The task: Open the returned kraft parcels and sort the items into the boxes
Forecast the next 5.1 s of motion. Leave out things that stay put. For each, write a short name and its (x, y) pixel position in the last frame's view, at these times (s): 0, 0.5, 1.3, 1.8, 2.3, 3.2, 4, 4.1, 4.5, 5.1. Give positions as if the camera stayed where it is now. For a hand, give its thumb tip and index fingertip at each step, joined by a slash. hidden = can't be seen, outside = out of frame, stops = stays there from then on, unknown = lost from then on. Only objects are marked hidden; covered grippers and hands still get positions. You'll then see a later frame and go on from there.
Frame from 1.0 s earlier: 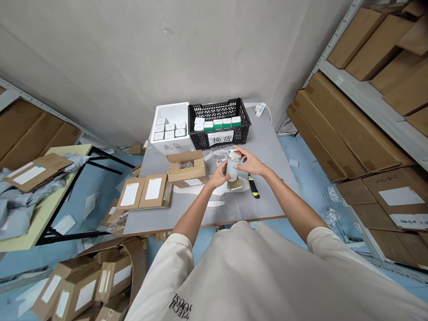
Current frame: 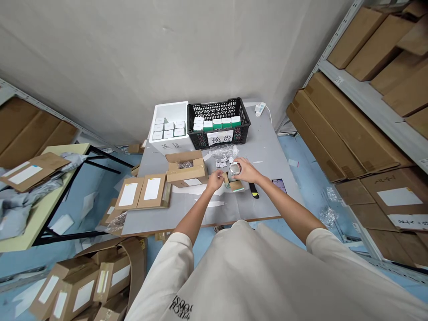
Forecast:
small green and white product box: (233, 183) (232, 183) (232, 182) (231, 180) (232, 179) (231, 168) (205, 107) (205, 107) (205, 115) (206, 120)
left hand: (225, 179)/(224, 174) (222, 180)/(223, 175) (223, 181)/(224, 177) (227, 179)/(226, 171) (227, 180)/(228, 172) (227, 173)/(227, 163) (198, 131)/(200, 123) (198, 130)/(201, 122) (201, 131)/(203, 126) (200, 133)/(203, 128)
right hand: (233, 178)/(232, 164) (230, 183)/(231, 172) (241, 175)/(238, 174) (236, 177)/(235, 171) (237, 175)/(235, 172) (235, 173)/(233, 165) (205, 111)/(205, 102) (205, 111)/(205, 102) (203, 117)/(205, 110) (205, 126)/(207, 123)

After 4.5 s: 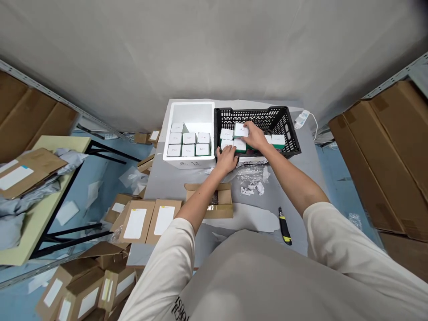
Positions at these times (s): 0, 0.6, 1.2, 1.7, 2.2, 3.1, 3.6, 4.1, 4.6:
open kraft box with bubble wrap: (211, 201) (211, 201) (211, 200) (211, 200) (219, 202) (86, 241) (86, 262) (104, 260) (104, 260)
left hand: (236, 157)/(239, 149) (235, 159)/(238, 152) (210, 188)/(211, 177) (193, 214)/(190, 211) (201, 234)/(201, 227) (49, 311)/(39, 304) (60, 304)/(50, 297) (114, 269)/(116, 258) (155, 265)/(158, 252)
right hand: (241, 137)/(243, 127) (240, 147)/(241, 140) (239, 182)/(236, 175) (230, 212)/(233, 206) (246, 226)/(247, 218) (100, 262)/(97, 255) (89, 266)/(85, 259) (159, 225)/(159, 215) (182, 223)/(184, 216)

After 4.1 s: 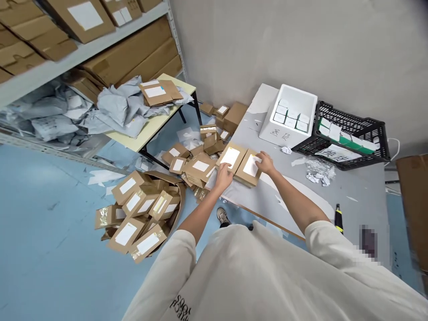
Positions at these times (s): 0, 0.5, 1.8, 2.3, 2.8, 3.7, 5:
taped kraft parcel with white label: (251, 168) (254, 171) (307, 204) (313, 201) (307, 196) (309, 199) (302, 194)
left hand: (230, 173)/(232, 167) (250, 186)/(252, 180) (304, 198)/(302, 188) (312, 192)/(306, 180) (303, 193)/(297, 187) (306, 198)/(305, 185) (298, 200)/(293, 182)
right hand: (257, 163)/(256, 157) (269, 171)/(271, 167) (329, 212)/(333, 200) (340, 202)/(340, 197) (330, 205)/(332, 206) (334, 208)/(335, 198) (322, 208)/(329, 195)

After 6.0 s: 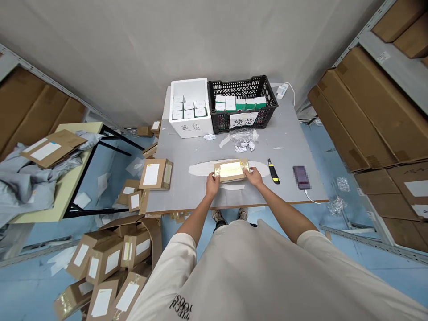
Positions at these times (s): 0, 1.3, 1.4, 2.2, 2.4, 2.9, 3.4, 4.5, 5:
taped kraft parcel with white label: (231, 170) (223, 165) (232, 163) (220, 164) (215, 166) (218, 171) (233, 170) stops
black and yellow utility knife: (274, 172) (274, 172) (274, 172) (274, 172) (274, 172) (274, 172) (274, 172) (272, 168) (268, 157)
left hand: (218, 175)/(215, 173) (217, 173)/(216, 164) (224, 171)/(224, 162) (228, 169)/(226, 161) (214, 169)/(209, 162) (207, 177)/(203, 168) (219, 178)/(219, 170) (232, 182)/(232, 170) (229, 184)/(231, 172)
right hand: (245, 169)/(249, 169) (228, 167)/(232, 162) (237, 166)/(240, 161) (235, 165)/(231, 165) (231, 171)/(230, 169) (233, 172)/(232, 169) (251, 174)/(247, 171) (271, 175)/(277, 171) (269, 160)/(268, 161)

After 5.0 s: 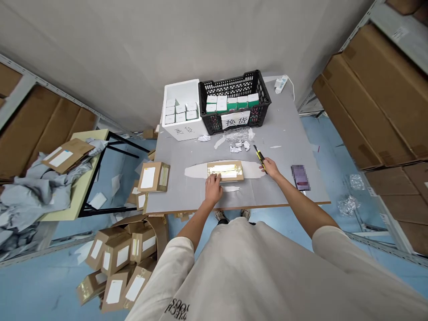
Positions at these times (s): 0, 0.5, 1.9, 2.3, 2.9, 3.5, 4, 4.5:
black and yellow utility knife: (260, 158) (220, 171) (217, 172) (216, 172) (232, 171) (254, 169) (257, 170) (253, 172)
left hand: (219, 187)/(221, 174) (211, 189)/(215, 177) (209, 190)/(214, 179) (209, 190)/(213, 179) (212, 190)/(214, 177) (213, 190)/(216, 177) (231, 182)/(230, 172) (228, 183)/(229, 173)
right hand: (261, 161)/(260, 162) (222, 173)/(221, 173) (218, 174)/(219, 173) (217, 173)/(219, 172) (233, 172)/(235, 173) (255, 171)/(256, 170) (262, 172)/(262, 174) (256, 173)/(255, 173)

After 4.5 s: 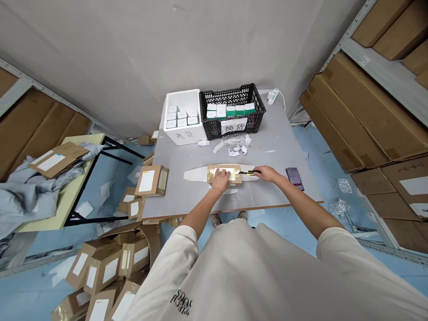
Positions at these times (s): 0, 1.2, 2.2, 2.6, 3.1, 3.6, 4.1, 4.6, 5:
black and yellow utility knife: (252, 172) (243, 172) (249, 183) (250, 186) (250, 185) (249, 185) (250, 185) (248, 182) (249, 179)
left hand: (228, 183)/(229, 175) (226, 184)/(227, 175) (226, 184)/(228, 176) (226, 184)/(227, 176) (225, 185)/(227, 177) (226, 184)/(228, 175) (234, 184)/(235, 175) (234, 183)/(235, 174) (228, 175)/(230, 165)
right hand: (255, 173)/(254, 174) (248, 172)/(247, 173) (249, 183)/(250, 186) (247, 184)/(248, 186) (248, 185)/(250, 188) (248, 185)/(250, 187) (248, 184)/(249, 187) (250, 183)/(251, 186) (250, 182)/(247, 179)

